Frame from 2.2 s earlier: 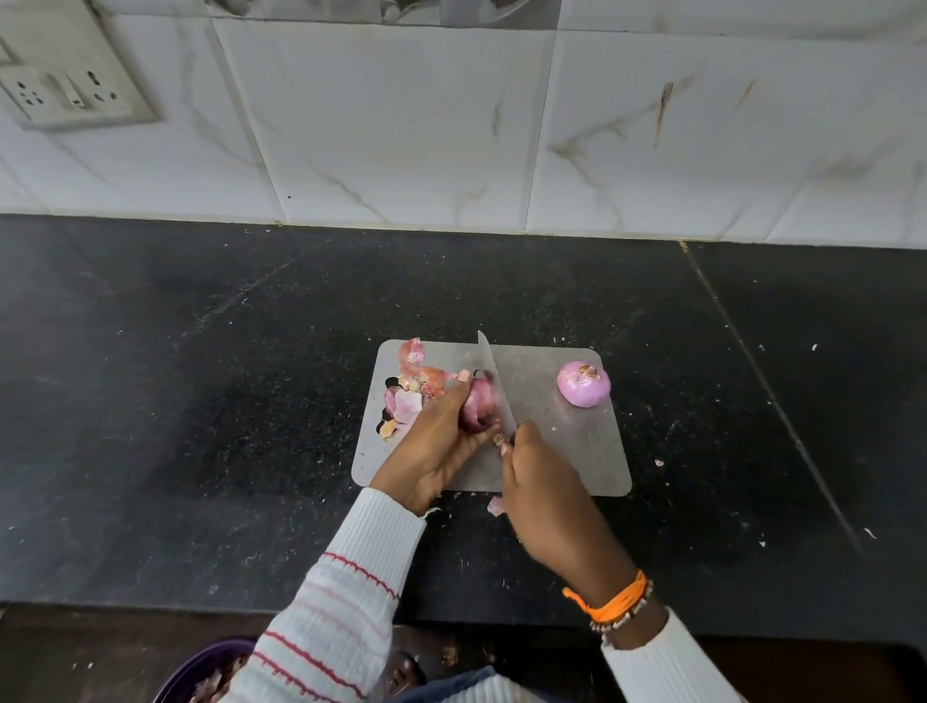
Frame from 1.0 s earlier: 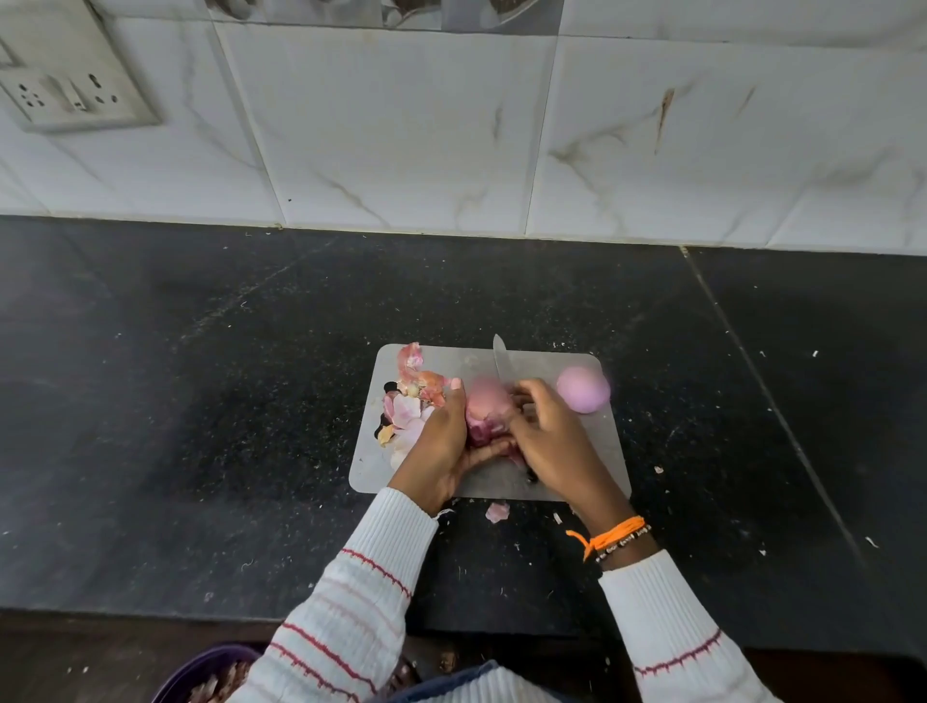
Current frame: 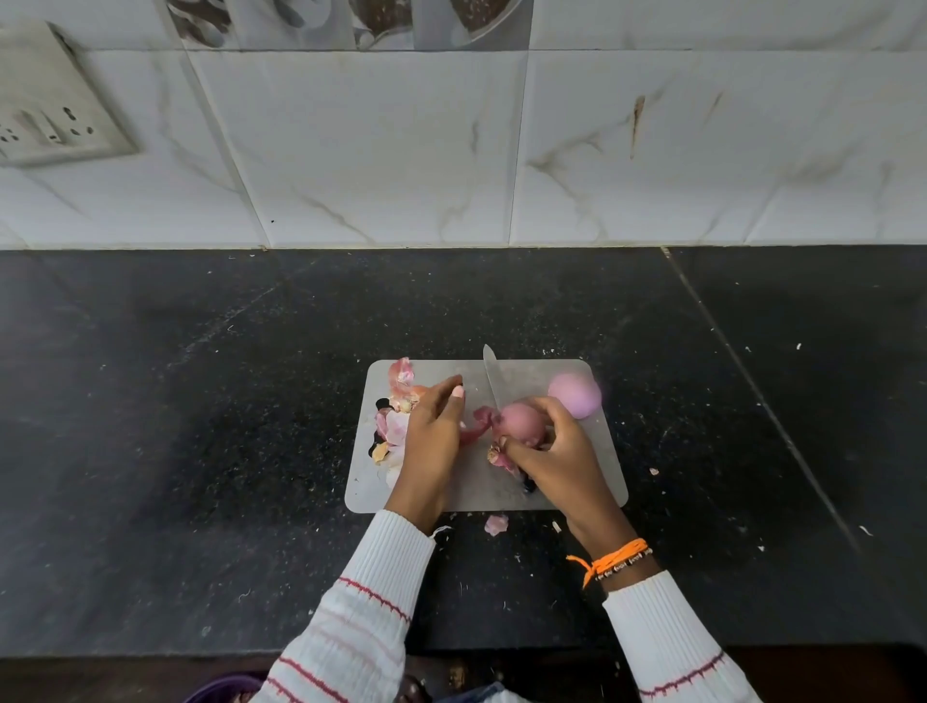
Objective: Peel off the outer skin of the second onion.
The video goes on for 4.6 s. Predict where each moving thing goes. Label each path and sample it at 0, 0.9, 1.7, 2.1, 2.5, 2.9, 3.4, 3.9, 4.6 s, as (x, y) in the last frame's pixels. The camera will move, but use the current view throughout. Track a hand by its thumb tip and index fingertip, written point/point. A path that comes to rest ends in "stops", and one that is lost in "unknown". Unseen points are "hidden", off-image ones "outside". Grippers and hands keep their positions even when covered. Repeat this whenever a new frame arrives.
red onion with papery skin: (521, 425) (508, 411) (504, 424) (506, 420) (503, 430) (501, 431) (507, 433) (503, 434) (496, 440)
left hand: (457, 388)/(465, 371) (515, 434)/(508, 389) (509, 447)/(508, 404) (491, 428)/(500, 411) (484, 422)/(489, 399) (481, 422)/(484, 403) (487, 433)/(490, 417) (483, 424)/(484, 410) (474, 428)/(475, 417)
right hand: (497, 437)/(513, 404) (534, 405)/(532, 396) (526, 421)/(529, 418) (509, 439)/(514, 393) (500, 442)/(496, 398) (498, 445)/(492, 401) (503, 448)/(493, 408) stops

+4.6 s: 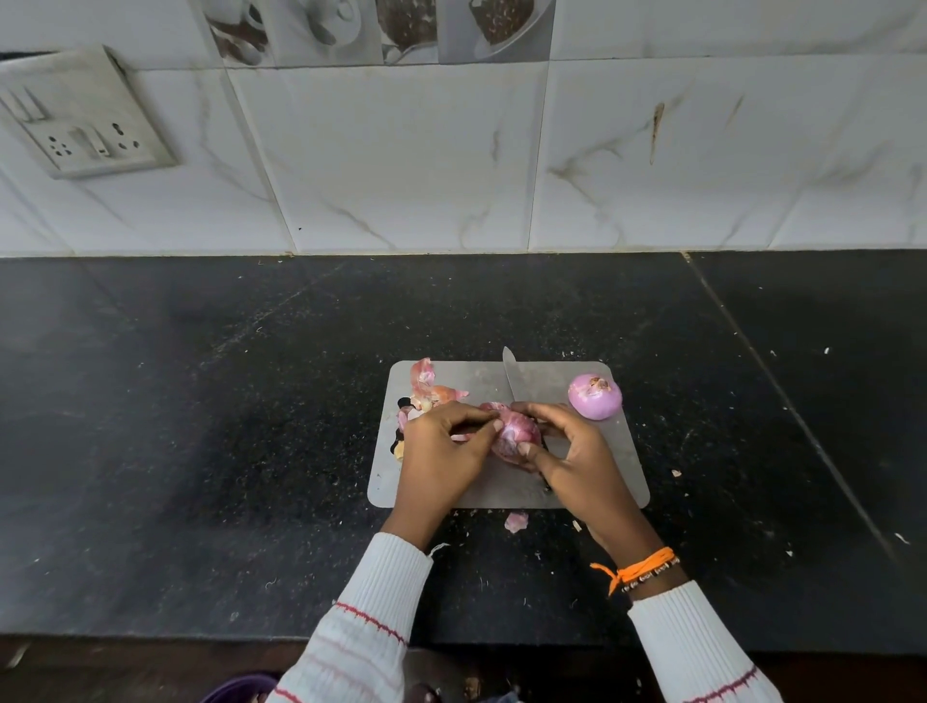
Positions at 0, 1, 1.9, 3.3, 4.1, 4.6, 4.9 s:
left hand: (495, 424)/(496, 414) (496, 430)/(498, 419) (484, 424)/(492, 418) (503, 415)/(503, 407) (483, 406)/(491, 392) (498, 419)/(495, 402) (497, 424)/(496, 412)
right hand: (518, 444)/(510, 405) (518, 451)/(505, 409) (512, 450)/(502, 407) (520, 445)/(512, 404) (512, 433)/(518, 388) (516, 444)/(514, 395) (517, 447)/(514, 398)

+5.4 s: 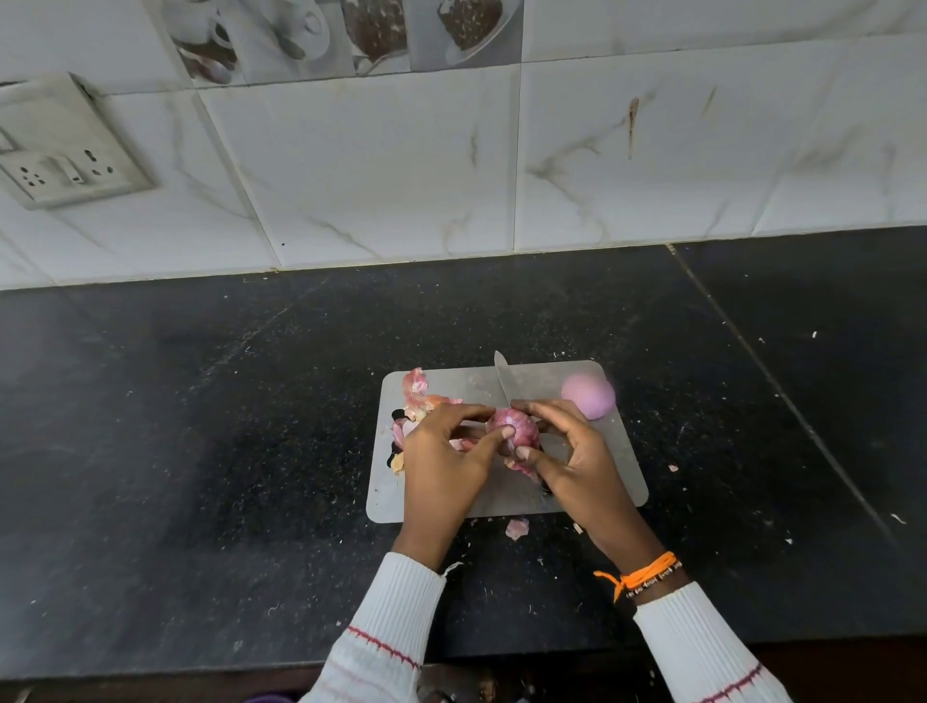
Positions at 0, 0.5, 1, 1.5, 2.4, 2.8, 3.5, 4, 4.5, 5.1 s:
red onion with papery skin: (514, 432) (518, 437) (514, 429) (509, 433) (525, 423) (514, 425) (511, 431) (510, 429) (503, 420) (494, 423)
left hand: (504, 427)/(496, 409) (496, 434)/(498, 426) (483, 415)/(491, 411) (481, 415)/(483, 412) (483, 411)/(499, 394) (534, 451)/(510, 396) (534, 454)/(508, 393) (524, 447)/(503, 410) (503, 440)/(494, 406) (513, 438)/(496, 399)
right hand: (515, 449)/(512, 402) (515, 454)/(510, 408) (513, 446)/(514, 398) (501, 449)/(507, 404) (533, 430)/(541, 398) (540, 421)/(542, 418) (535, 430)/(537, 423) (548, 411)/(539, 403) (544, 432)/(542, 422) (516, 427)/(519, 410)

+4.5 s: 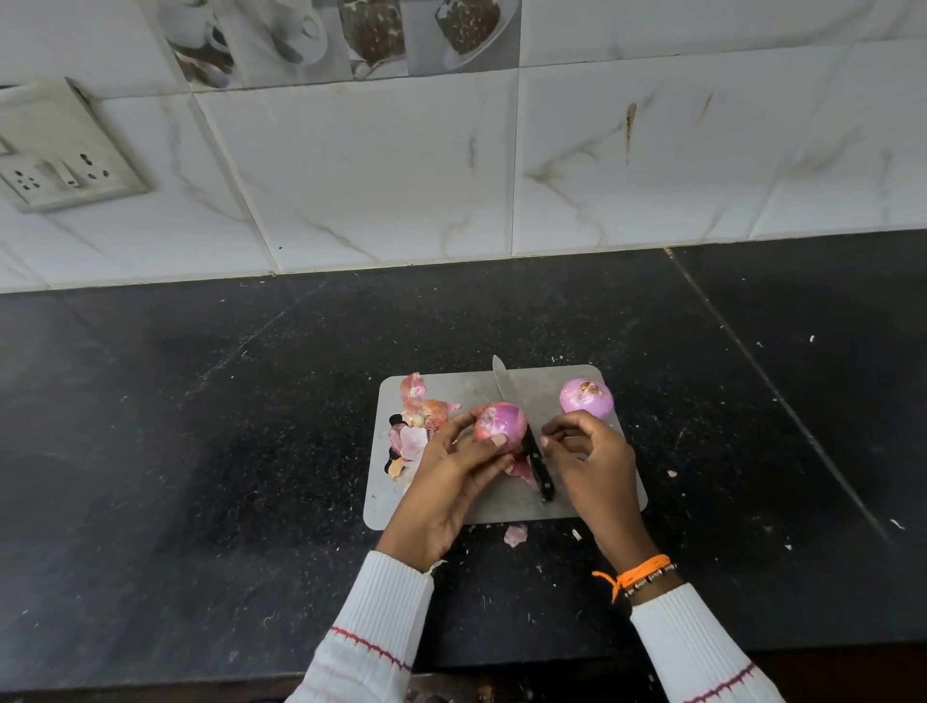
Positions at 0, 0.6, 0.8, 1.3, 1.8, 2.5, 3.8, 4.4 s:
red onion with papery skin: (501, 426) (493, 429) (494, 433) (498, 438) (498, 445) (496, 444) (501, 441) (499, 433)
left hand: (502, 446)/(493, 412) (512, 445)/(495, 405) (514, 454)/(499, 400) (521, 463)/(506, 403) (521, 469)/(508, 414) (518, 462)/(502, 411) (517, 455)/(504, 409) (512, 447)/(494, 403)
right hand: (543, 438)/(540, 428) (515, 433)/(518, 416) (524, 428)/(521, 412) (525, 438)/(525, 429) (526, 446)/(526, 432) (524, 439)/(523, 428) (530, 429)/(531, 426) (541, 427)/(538, 427)

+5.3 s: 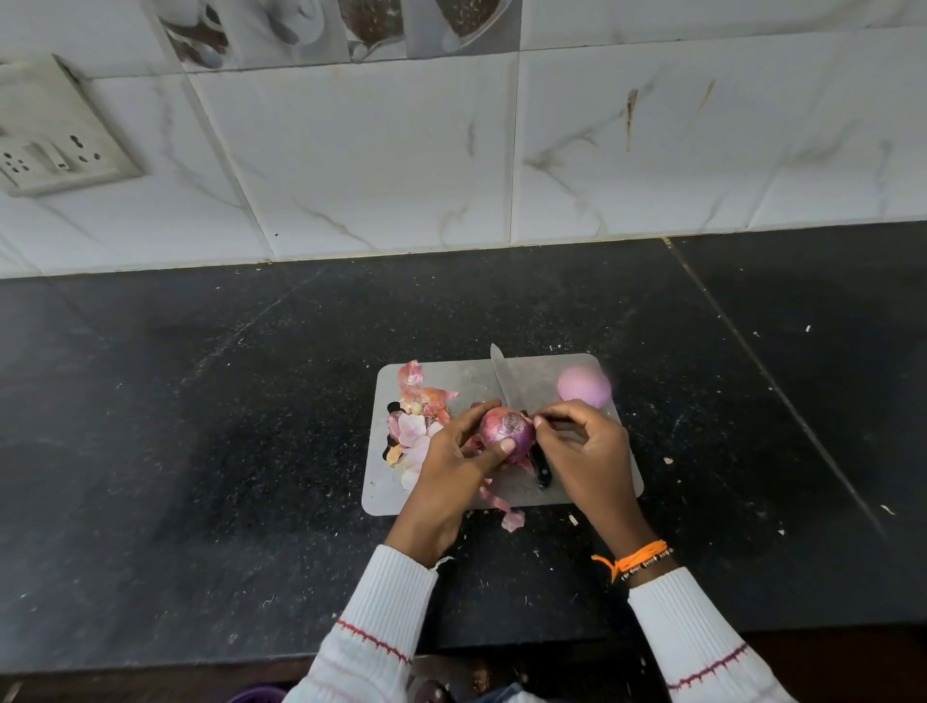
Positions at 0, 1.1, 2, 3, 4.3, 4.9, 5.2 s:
red onion with papery skin: (507, 433) (510, 433) (520, 458) (499, 434) (496, 430) (494, 421) (490, 421)
left hand: (512, 441)/(505, 402) (504, 444)/(502, 405) (529, 475)/(536, 426) (510, 442)/(495, 420) (505, 433)/(492, 415) (492, 420)/(492, 403) (492, 420)/(488, 403)
right hand: (538, 421)/(532, 414) (550, 432)/(548, 427) (543, 419)/(539, 419) (516, 437)/(521, 418) (520, 428)/(524, 420) (547, 425)/(530, 417) (516, 417)/(518, 407)

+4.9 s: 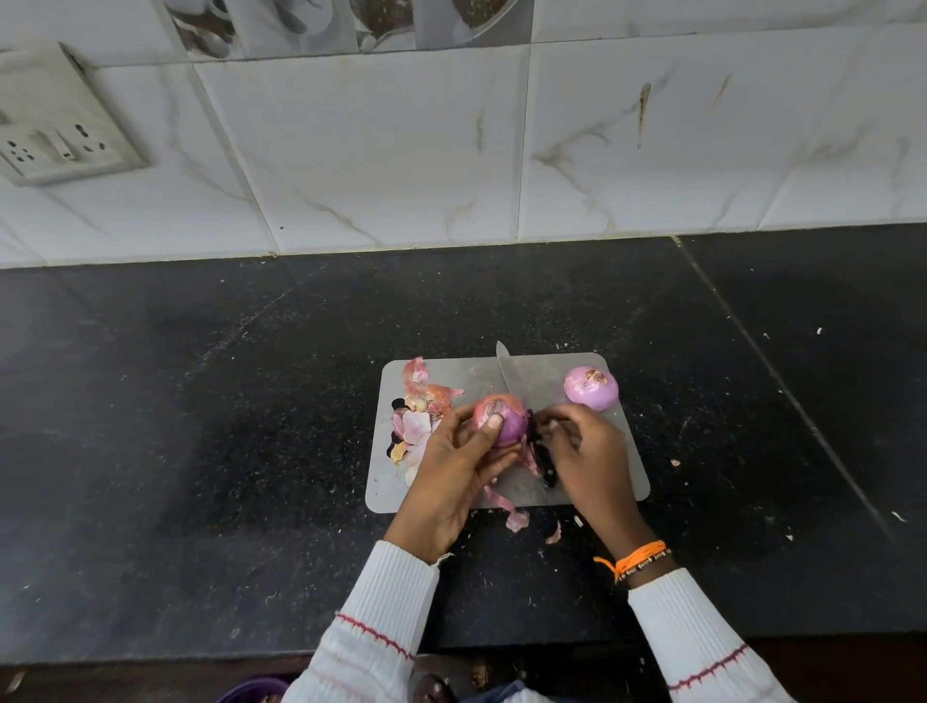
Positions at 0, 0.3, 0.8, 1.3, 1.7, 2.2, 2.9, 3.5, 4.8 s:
red onion with papery skin: (500, 420) (496, 421) (501, 424) (507, 428) (501, 418) (499, 426) (508, 437) (504, 435) (501, 432)
left hand: (498, 420)/(498, 402) (499, 420)/(494, 403) (508, 426)/(496, 402) (512, 431)/(502, 409) (489, 414)/(502, 409) (497, 431)/(491, 403) (512, 440)/(505, 415) stops
right hand: (553, 426)/(537, 417) (523, 417)/(525, 407) (526, 422)/(525, 411) (538, 426)/(534, 416) (536, 448)/(538, 441) (546, 419)/(545, 412) (529, 435)/(534, 419) stops

